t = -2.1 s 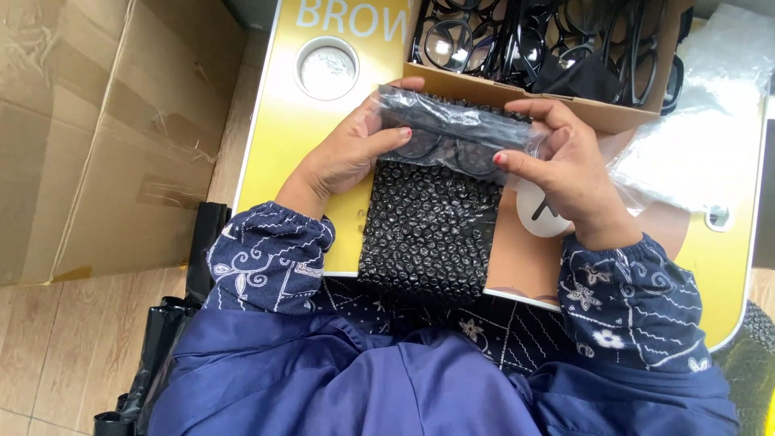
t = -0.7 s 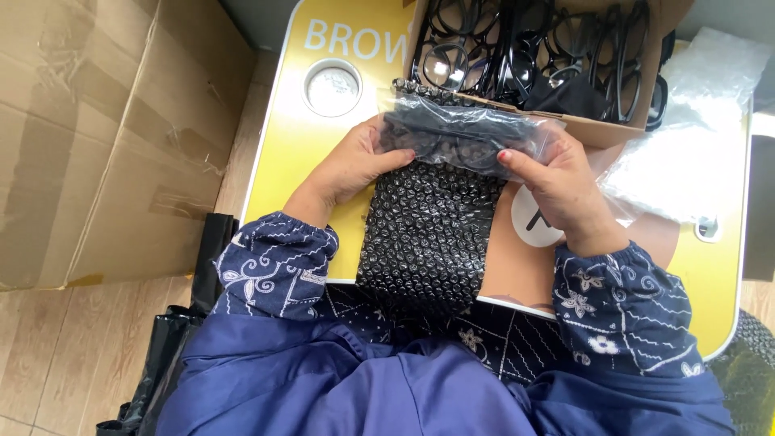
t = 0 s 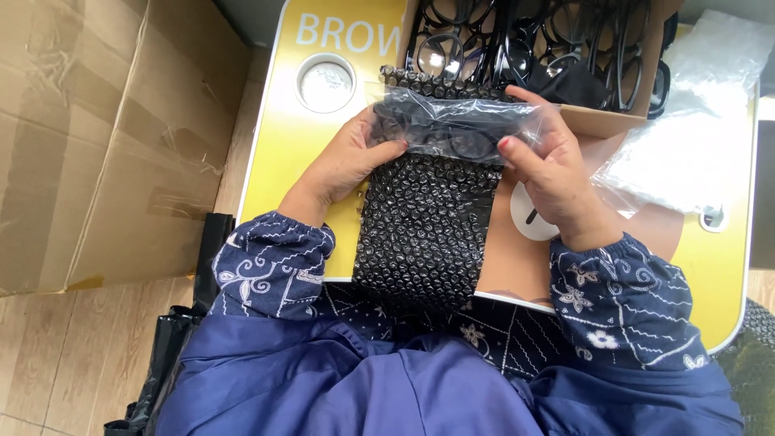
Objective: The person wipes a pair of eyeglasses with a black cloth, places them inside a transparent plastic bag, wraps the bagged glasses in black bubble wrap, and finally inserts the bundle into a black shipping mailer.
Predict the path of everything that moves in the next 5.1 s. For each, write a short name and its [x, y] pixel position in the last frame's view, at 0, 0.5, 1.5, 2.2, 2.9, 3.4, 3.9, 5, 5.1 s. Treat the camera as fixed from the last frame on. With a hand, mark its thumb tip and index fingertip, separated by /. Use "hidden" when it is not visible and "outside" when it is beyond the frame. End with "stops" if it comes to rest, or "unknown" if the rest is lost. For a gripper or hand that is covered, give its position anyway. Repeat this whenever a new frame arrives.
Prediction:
eyeglasses in clear plastic bag: [452, 127] [452, 130] [465, 113] [459, 138] [457, 160] hidden hidden hidden hidden
black bubble wrap sheet: [427, 216] [425, 215] [431, 197] [423, 208] [430, 208] [430, 194] [434, 197] stops
left hand: [407, 149]/[409, 112] [412, 134]/[411, 102] [396, 118]/[402, 96] [361, 93]/[404, 98] [404, 144]/[412, 110] [390, 137]/[394, 105] [403, 148]/[383, 67] [409, 146]/[405, 120] [407, 142]/[406, 122]
right hand: [499, 138]/[512, 83] [497, 142]/[509, 93] [501, 135]/[510, 113] [499, 142]/[492, 119] [487, 151]/[489, 142] [568, 115]/[549, 79] [494, 157]/[518, 101] [495, 146]/[508, 122] [494, 150]/[508, 126]

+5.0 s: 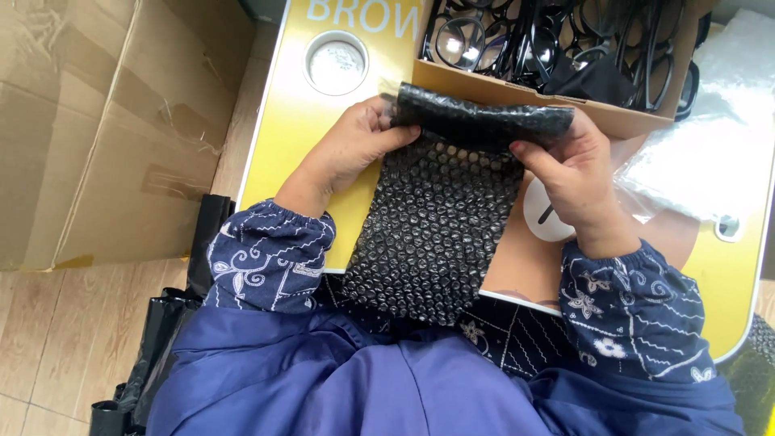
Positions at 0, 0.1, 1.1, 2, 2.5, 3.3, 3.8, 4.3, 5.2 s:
black bubble wrap sheet: [446, 194] [443, 197] [443, 195] [454, 178] [461, 167] [458, 163] [457, 160] [451, 167] [463, 145]
left hand: [423, 137]/[420, 109] [421, 133]/[421, 111] [415, 129]/[408, 76] [417, 131]/[401, 70] [424, 131]/[425, 92] [424, 144]/[427, 114] [416, 142]/[415, 74] [412, 129]/[410, 74] [421, 140]/[403, 61]
right hand: [513, 141]/[529, 117] [512, 146]/[528, 121] [515, 143]/[516, 130] [504, 147]/[509, 116] [515, 136]/[522, 110] [512, 140]/[519, 118] [521, 133]/[529, 112] [510, 138]/[505, 127] [513, 148]/[540, 84]

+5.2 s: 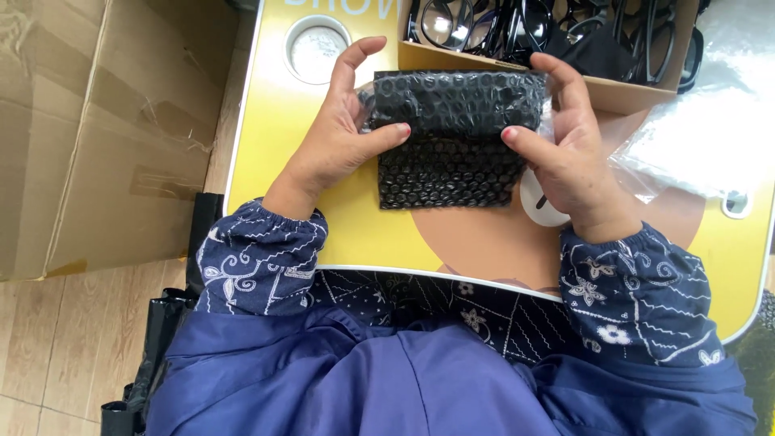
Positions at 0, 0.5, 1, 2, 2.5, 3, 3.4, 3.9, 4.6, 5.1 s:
black bubble wrap sheet: [453, 131] [460, 119] [462, 123] [455, 131] [468, 127] [464, 123] [455, 112] [478, 117] [460, 127] [460, 127]
black plastic shipping mailer: hidden hidden hidden hidden hidden hidden hidden hidden [637, 308] [619, 298]
left hand: [408, 128]/[385, 43] [407, 119]/[410, 92] [408, 130]/[413, 79] [409, 154]/[404, 68] [422, 147]/[420, 85] [479, 191]/[496, 134] [481, 189]/[495, 127] [486, 186]/[511, 139] [617, 363]/[628, 360] [595, 339]/[606, 342]
right hand: [506, 130]/[533, 60] [512, 122]/[523, 85] [514, 126]/[538, 102] [504, 141]/[507, 99] [511, 134]/[518, 99] [502, 136]/[525, 92] [493, 138]/[507, 118] [741, 321]/[770, 308] [629, 341]/[717, 331] [635, 345]/[712, 337]

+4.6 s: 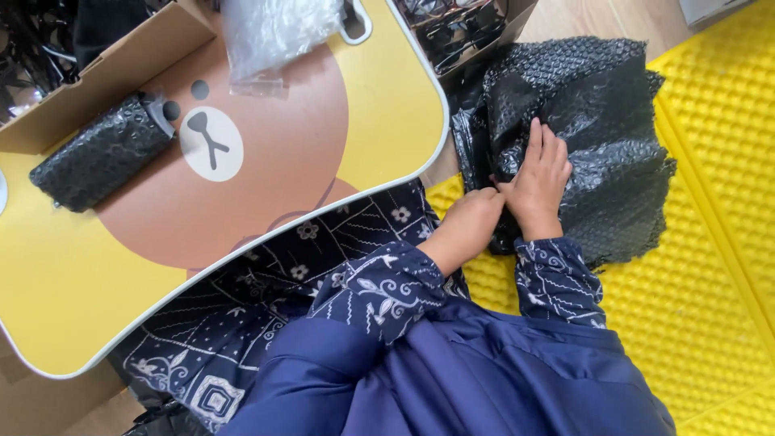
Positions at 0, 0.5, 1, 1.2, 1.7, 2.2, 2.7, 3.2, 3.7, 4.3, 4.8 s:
black bubble wrap sheet: [103, 154] [103, 154] [103, 154] [103, 154] [103, 154] [103, 154] [103, 151] [103, 149] [104, 146] [106, 145] [149, 158]
black plastic shipping mailer: [475, 151] [475, 150] [477, 147] [477, 147] [477, 154] [478, 336] [101, 234] [39, 226] [60, 234] [40, 240] [33, 242]
left hand: [493, 209]/[501, 199] [484, 198]/[491, 194] [493, 191]/[497, 194] [497, 194]/[508, 193] [502, 210]/[505, 213] [447, 285]/[443, 271] outside [66, 321]/[71, 314] [75, 287]/[46, 263] [87, 259]/[53, 254] [86, 257]/[69, 260]
right hand: [496, 181]/[538, 119] [507, 180]/[545, 125] [509, 181]/[548, 120] [515, 181]/[552, 117] [517, 180]/[555, 117] [525, 150]/[544, 120] [148, 227]/[103, 157] [40, 192]/[37, 181] [106, 163]/[62, 137] [103, 166]/[60, 127] [125, 179]/[104, 129]

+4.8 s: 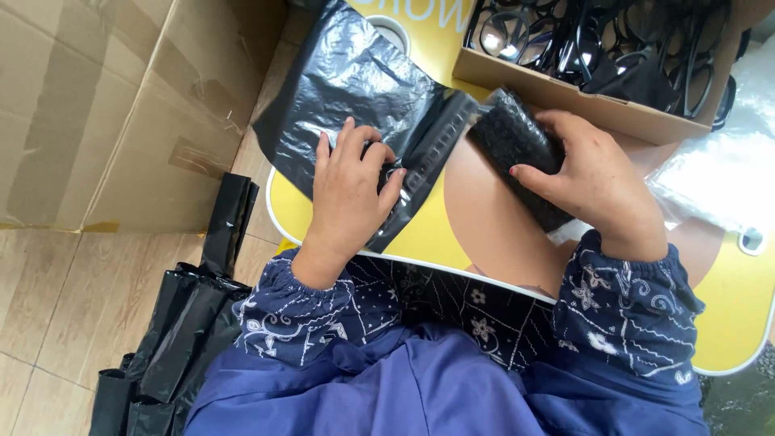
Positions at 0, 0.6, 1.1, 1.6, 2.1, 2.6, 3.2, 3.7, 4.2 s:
black bubble wrap sheet: [523, 161] [517, 167] [472, 192] [470, 191] [465, 194] [458, 184] [444, 189] [429, 172] [413, 179]
black plastic shipping mailer: [361, 115] [362, 110] [364, 102] [367, 104] [376, 106] [378, 110] [376, 124] [375, 116] [363, 121]
left hand: [398, 171]/[388, 163] [386, 150]/[393, 145] [393, 158]/[395, 137] [381, 159]/[395, 129] [395, 164]/[414, 136] [403, 179]/[431, 147] [380, 199]/[399, 192] [369, 208]/[390, 191] [368, 212]/[384, 192]
right hand: [518, 170]/[533, 120] [526, 179]/[514, 104] [477, 197]/[462, 131] [474, 193]/[464, 128] [464, 196]/[457, 133] [454, 178]/[460, 134] [481, 201]/[431, 179] [448, 197]/[423, 161] [434, 190]/[427, 169]

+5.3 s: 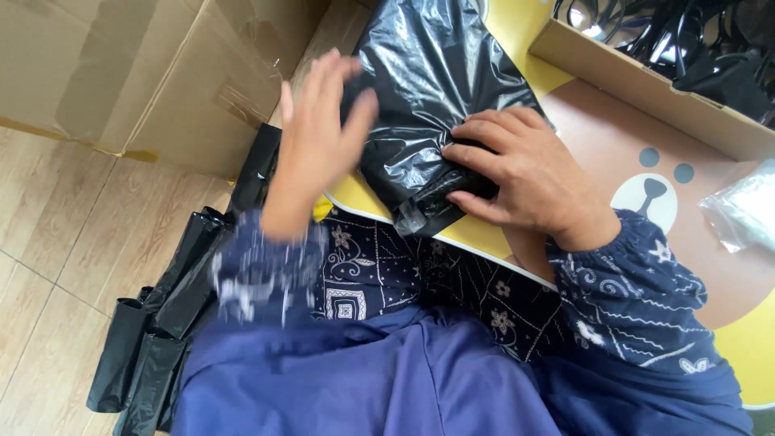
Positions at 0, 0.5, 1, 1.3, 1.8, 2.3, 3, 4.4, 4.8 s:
black bubble wrap sheet: [446, 191] [424, 208] [432, 199] [438, 200] hidden hidden hidden hidden hidden
black plastic shipping mailer: [442, 103] [439, 101] [457, 107] [439, 112] [432, 116] [435, 113] [459, 133] [483, 171] [481, 167]
left hand: [368, 94]/[364, 70] [388, 25]/outside unknown
right hand: [446, 195]/[444, 151] [423, 219]/[438, 168] [442, 221]/[440, 157] [461, 219]/[451, 164] [459, 185]/[464, 133] [511, 155]/[501, 100] [479, 256]/[468, 219] [463, 283]/[485, 282] [475, 244]/[479, 253]

